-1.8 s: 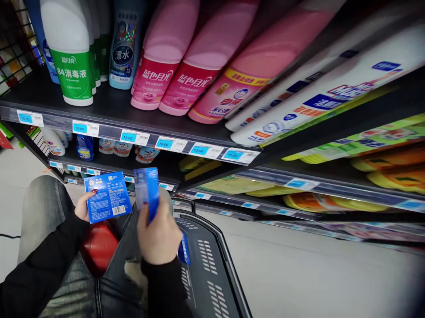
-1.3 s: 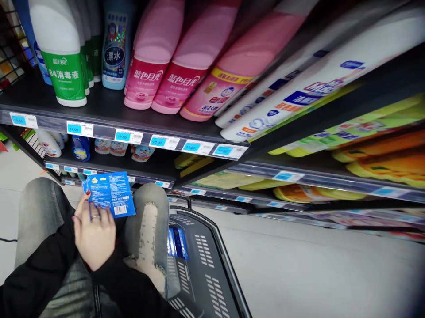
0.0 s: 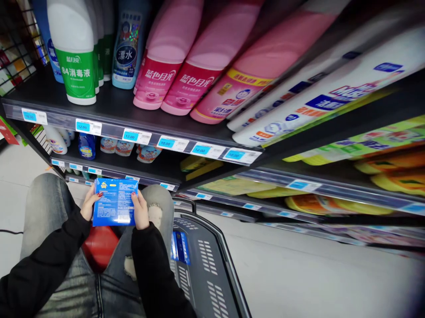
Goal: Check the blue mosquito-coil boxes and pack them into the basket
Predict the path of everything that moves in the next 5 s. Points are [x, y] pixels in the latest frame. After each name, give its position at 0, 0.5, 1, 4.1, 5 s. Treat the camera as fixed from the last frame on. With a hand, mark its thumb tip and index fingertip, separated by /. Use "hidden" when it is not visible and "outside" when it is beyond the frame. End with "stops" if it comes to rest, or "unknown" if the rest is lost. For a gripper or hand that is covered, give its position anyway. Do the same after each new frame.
left hand: [102, 193]/[104, 182] [103, 193]/[104, 183] [105, 193]/[105, 185] [100, 185]/[112, 190] [103, 190]/[109, 190]
right hand: [132, 192]/[127, 190] [132, 192]/[128, 189] [135, 191]/[129, 188] [118, 204]/[118, 199] [128, 196]/[126, 194]

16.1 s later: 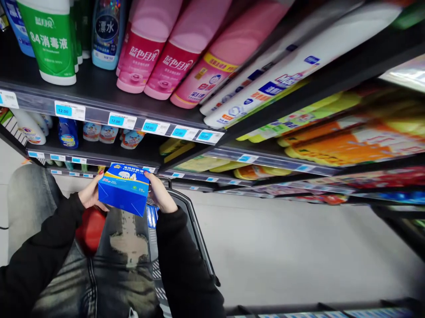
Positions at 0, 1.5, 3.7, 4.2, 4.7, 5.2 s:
blue electric mosquito-repellent liquid box: [124, 189] [122, 204] [123, 178] [139, 214] [134, 198] [129, 191]
left hand: [102, 172]/[118, 183] [99, 195]/[115, 190] [100, 178]/[120, 184] unknown
right hand: [143, 172]/[139, 175] [155, 211]/[151, 192] [155, 182]/[152, 164] [150, 227]/[135, 191] [148, 216]/[135, 182] [143, 203]/[131, 181]

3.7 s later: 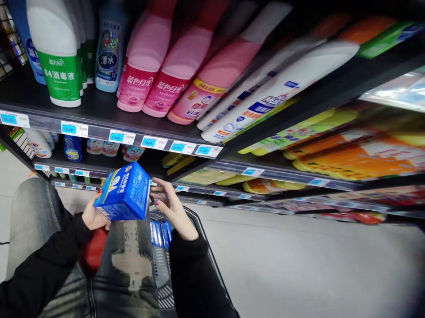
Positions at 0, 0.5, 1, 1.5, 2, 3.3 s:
blue electric mosquito-repellent liquid box: [124, 192] [137, 229] [133, 213] [129, 205] [137, 208] [131, 201]
right hand: [154, 197]/[151, 179] [148, 244]/[133, 206] [147, 232]/[134, 196] [143, 218]/[130, 195] [147, 199]/[135, 189] [137, 219]/[129, 187]

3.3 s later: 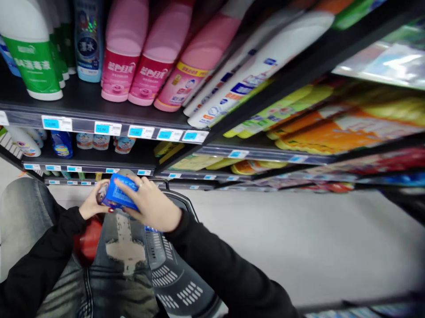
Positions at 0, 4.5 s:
left hand: [112, 209]/[109, 180] [101, 180]/[126, 151]

